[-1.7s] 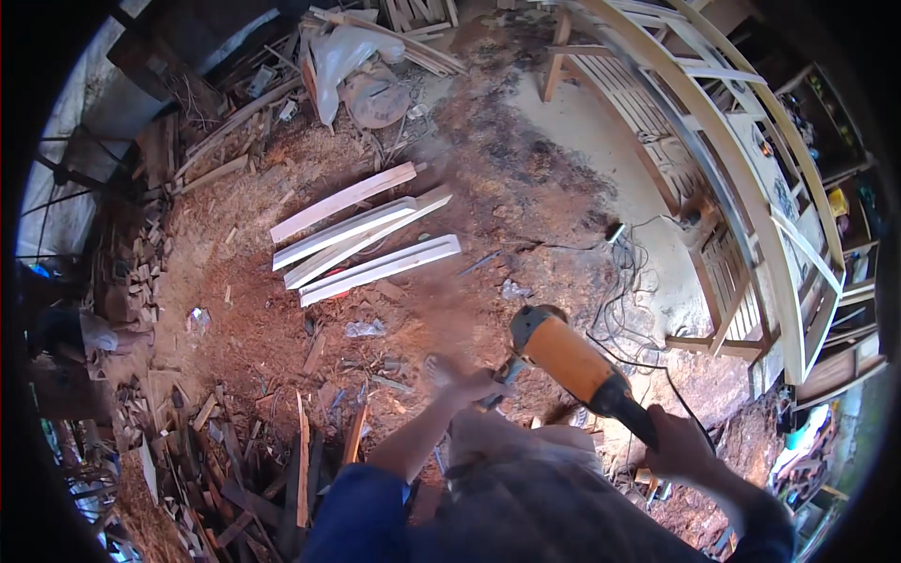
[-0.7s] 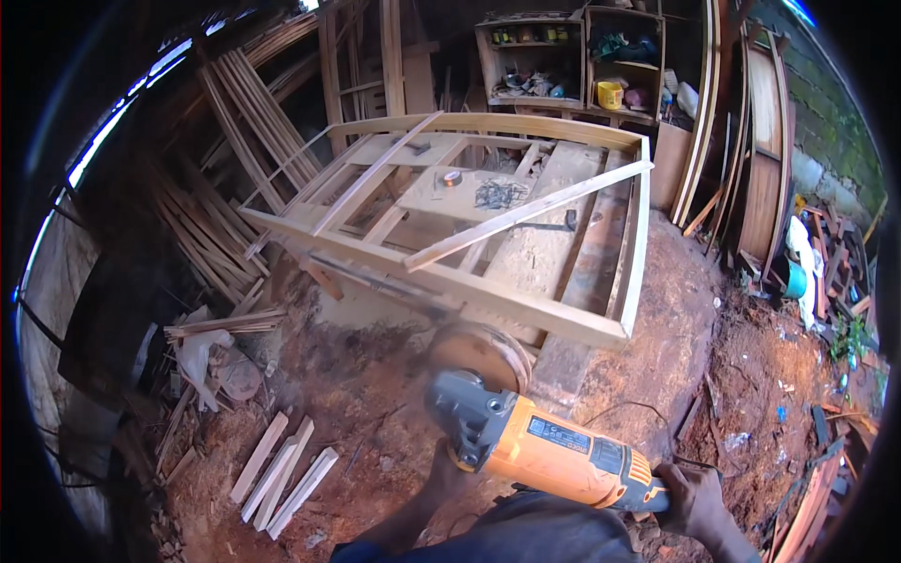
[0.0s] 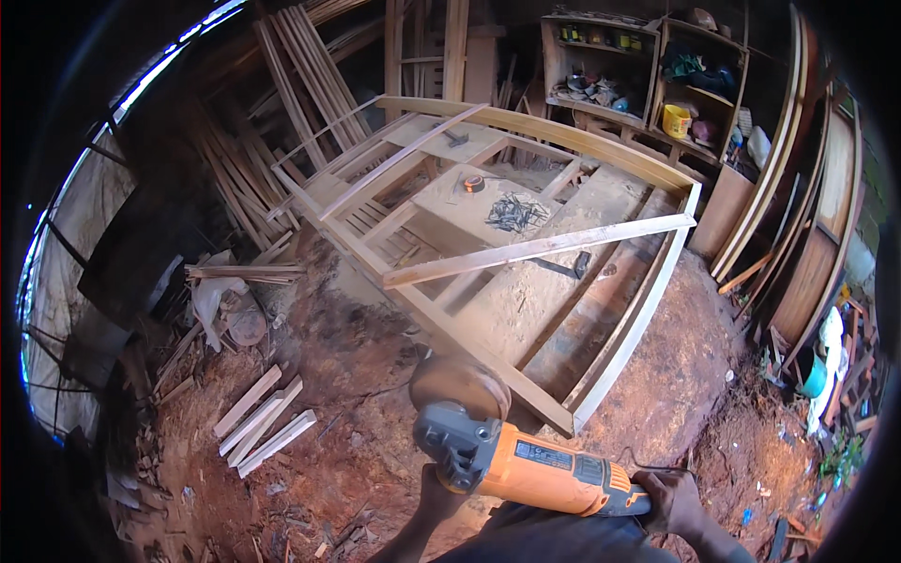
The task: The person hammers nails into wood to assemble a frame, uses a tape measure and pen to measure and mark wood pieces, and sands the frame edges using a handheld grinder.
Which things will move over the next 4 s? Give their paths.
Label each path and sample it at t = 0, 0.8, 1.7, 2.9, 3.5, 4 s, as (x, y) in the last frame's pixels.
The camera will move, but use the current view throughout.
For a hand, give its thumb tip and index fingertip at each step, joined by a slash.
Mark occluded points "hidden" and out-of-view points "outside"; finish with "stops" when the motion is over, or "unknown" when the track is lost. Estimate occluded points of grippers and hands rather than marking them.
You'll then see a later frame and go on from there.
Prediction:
orange angle grinder: (532, 467) (648, 445) (603, 492) (633, 467) (685, 374) (674, 396)
left hand: (479, 482)/(471, 464) (624, 493)/(587, 503) (612, 546)/(592, 550) (612, 507)/(587, 501) (648, 408)/(633, 412) (635, 439)/(626, 442)
right hand: (634, 513)/(637, 478) (725, 423)/(712, 400) (678, 414)/(659, 408) (714, 452)/(700, 443) (745, 377)/(735, 393) (734, 396)/(725, 404)

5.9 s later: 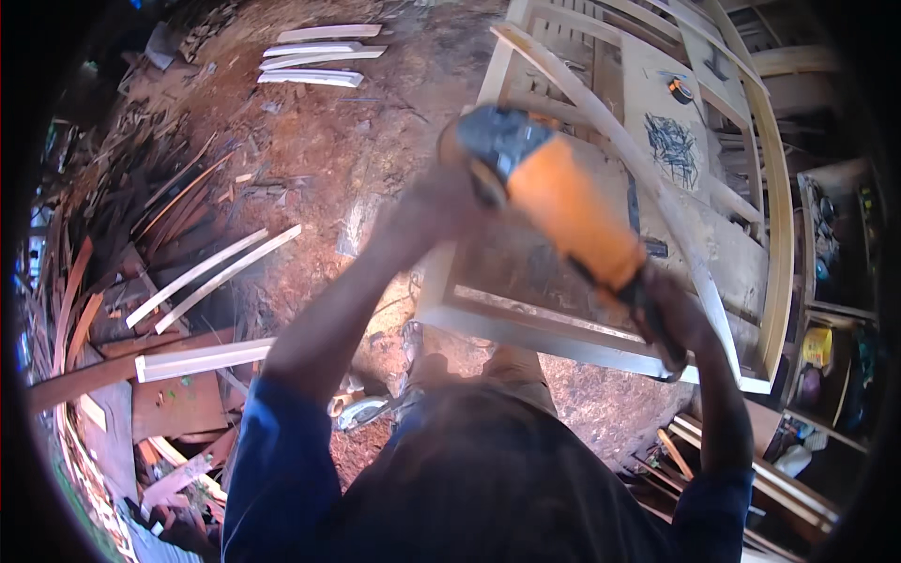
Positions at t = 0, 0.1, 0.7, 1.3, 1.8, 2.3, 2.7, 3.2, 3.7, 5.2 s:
orange angle grinder: (563, 204) (560, 152) (521, 443) (572, 464) (723, 477) (791, 498) (805, 452) (822, 408) (835, 330) outside
left hand: (481, 222)/(454, 217) (486, 158)/(453, 145) (453, 412)/(435, 397) (502, 389)/(501, 373) (583, 430)/(576, 410) (725, 462)/(724, 448) (741, 426)/(741, 414) (762, 418)/(754, 412) (797, 321)/(786, 320) (605, 549)/(597, 551)
right hand: (635, 283)/(623, 316) (638, 206)/(631, 255) (556, 491)/(557, 463) (575, 509)/(559, 489) (650, 509)/(638, 482) (718, 528)/(714, 509) (749, 485)/(738, 473) (777, 458)/(761, 448) (819, 339)/(808, 336) (677, 507)/(657, 480)

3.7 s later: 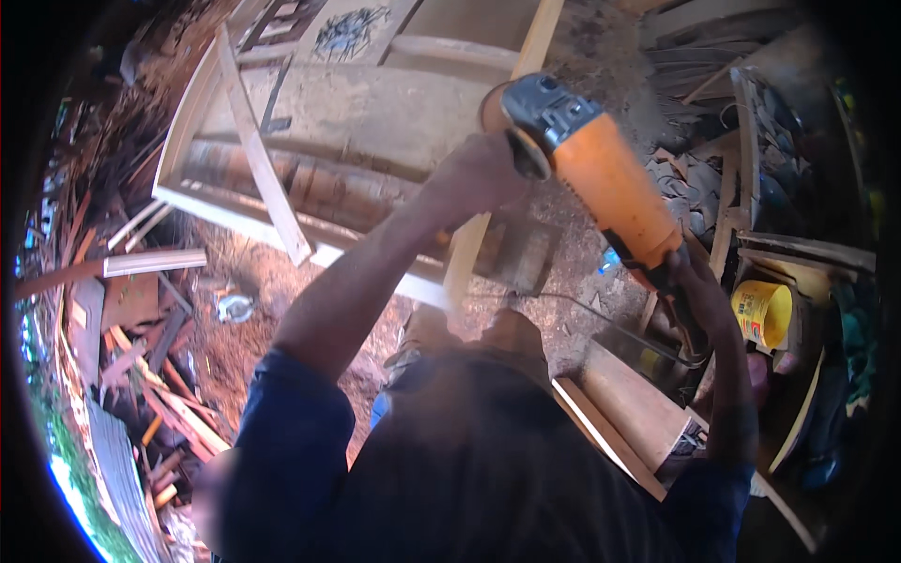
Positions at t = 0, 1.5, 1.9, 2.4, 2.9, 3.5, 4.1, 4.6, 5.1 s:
orange angle grinder: (605, 176) (139, 394) (94, 283) (82, 220) (102, 139) (196, 82) (177, 67) (190, 73) (197, 72)
left hand: (536, 190)/(501, 187) (218, 411)/(222, 416) (153, 326)/(156, 330) (119, 254)/(122, 256) (123, 159)/(125, 155) (135, 193)/(137, 194) (141, 151)/(143, 153) (143, 157)/(144, 160) (158, 121)/(160, 123)
right hand: (667, 262)/(659, 262) (231, 390)/(240, 352) (163, 294)/(184, 271) (126, 232)/(146, 216) (138, 169)/(150, 165) (222, 94)/(225, 95) (197, 82)/(197, 84) (213, 89)/(214, 94) (210, 88)/(211, 88)

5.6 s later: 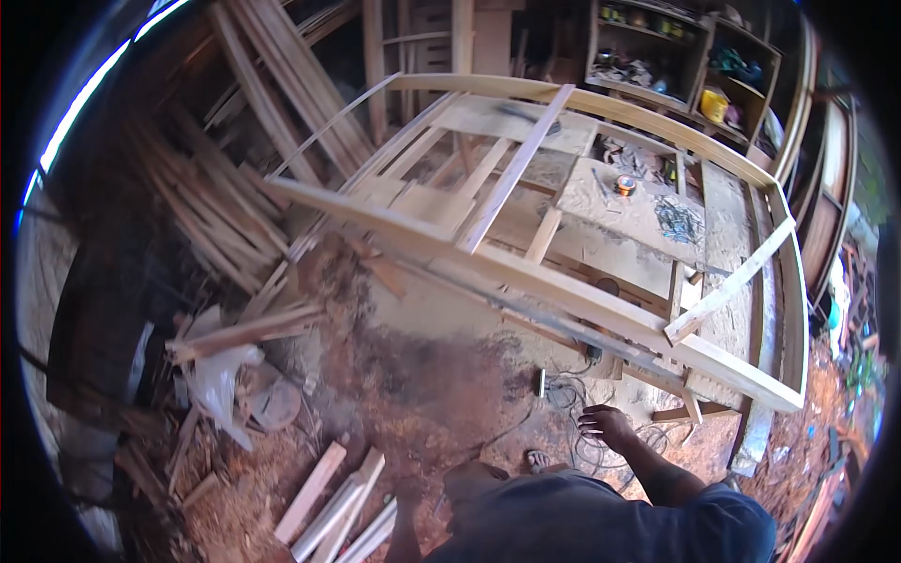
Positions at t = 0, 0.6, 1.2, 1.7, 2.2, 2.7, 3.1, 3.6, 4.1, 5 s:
large braced wooden frame: (521, 162) (528, 164) (509, 175) (424, 279) (501, 212) (463, 39) (441, 61) (450, 128) (437, 113) (525, 131)
left hand: (423, 482)/(425, 484) (388, 246)/(405, 251) (363, 245)/(381, 244) (269, 326)/(290, 317) (136, 254)/(150, 228) outside outside unknown
right hand: (594, 414)/(584, 413) (641, 356)/(625, 342) (645, 362)/(635, 345) (621, 495)/(612, 481) unknown

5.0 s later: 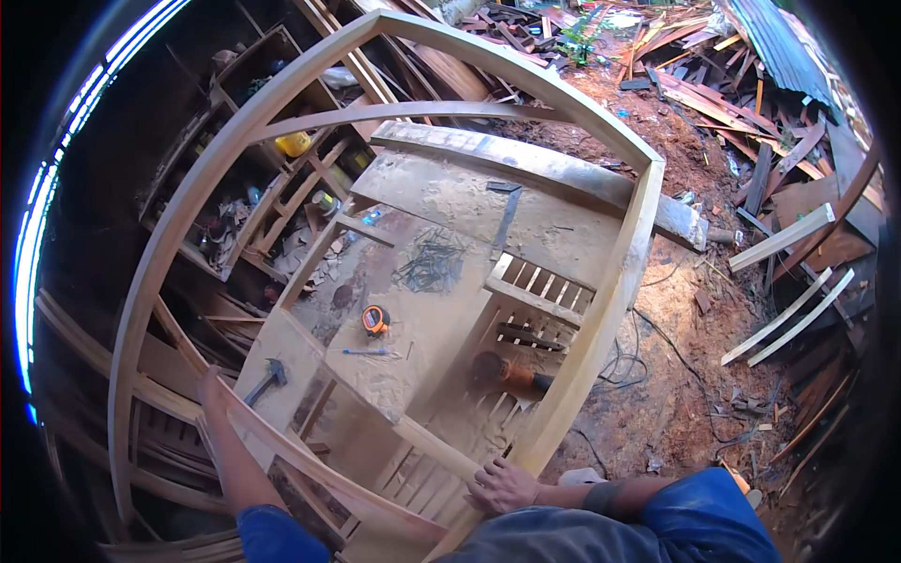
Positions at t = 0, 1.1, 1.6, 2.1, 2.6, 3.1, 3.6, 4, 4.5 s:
large braced wooden frame: (282, 443) (334, 432) (352, 445) (362, 452) (700, 260) stops
left hand: (216, 369)/(215, 373) (359, 493)/(353, 484) outside/(442, 550) outside/(454, 557) (472, 545)/(457, 515) (641, 531)/(649, 517) (712, 502)/(704, 502) (688, 479)/(679, 483) (734, 467)/(725, 472)
right hand: (471, 499)/(483, 490) (463, 469)/(481, 456) (518, 437)/(543, 428) (533, 451)/(558, 452) (622, 534)/(623, 533) outside (699, 519)/(691, 522) (712, 507)/(718, 512) (722, 501)/(721, 503)

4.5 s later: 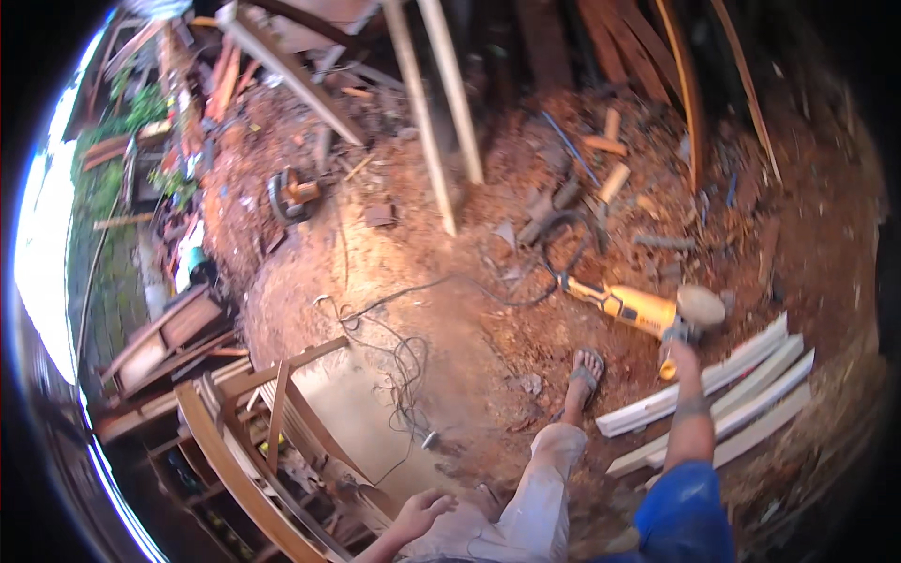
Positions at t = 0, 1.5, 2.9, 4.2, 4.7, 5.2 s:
orange angle grinder: (638, 310) (217, 356) hidden (151, 368) (161, 388) (163, 392)
left hand: (444, 499)/(451, 499) (242, 404)/(244, 408) (248, 342)/(254, 339) (139, 373)/(143, 377) (156, 388)/(163, 394) (159, 389)/(163, 395)
right hand: (664, 339)/(664, 345) (350, 216)/(363, 216) (107, 84)/(115, 81) (123, 335)/(143, 322) (135, 369)/(149, 365) (139, 375)/(151, 369)

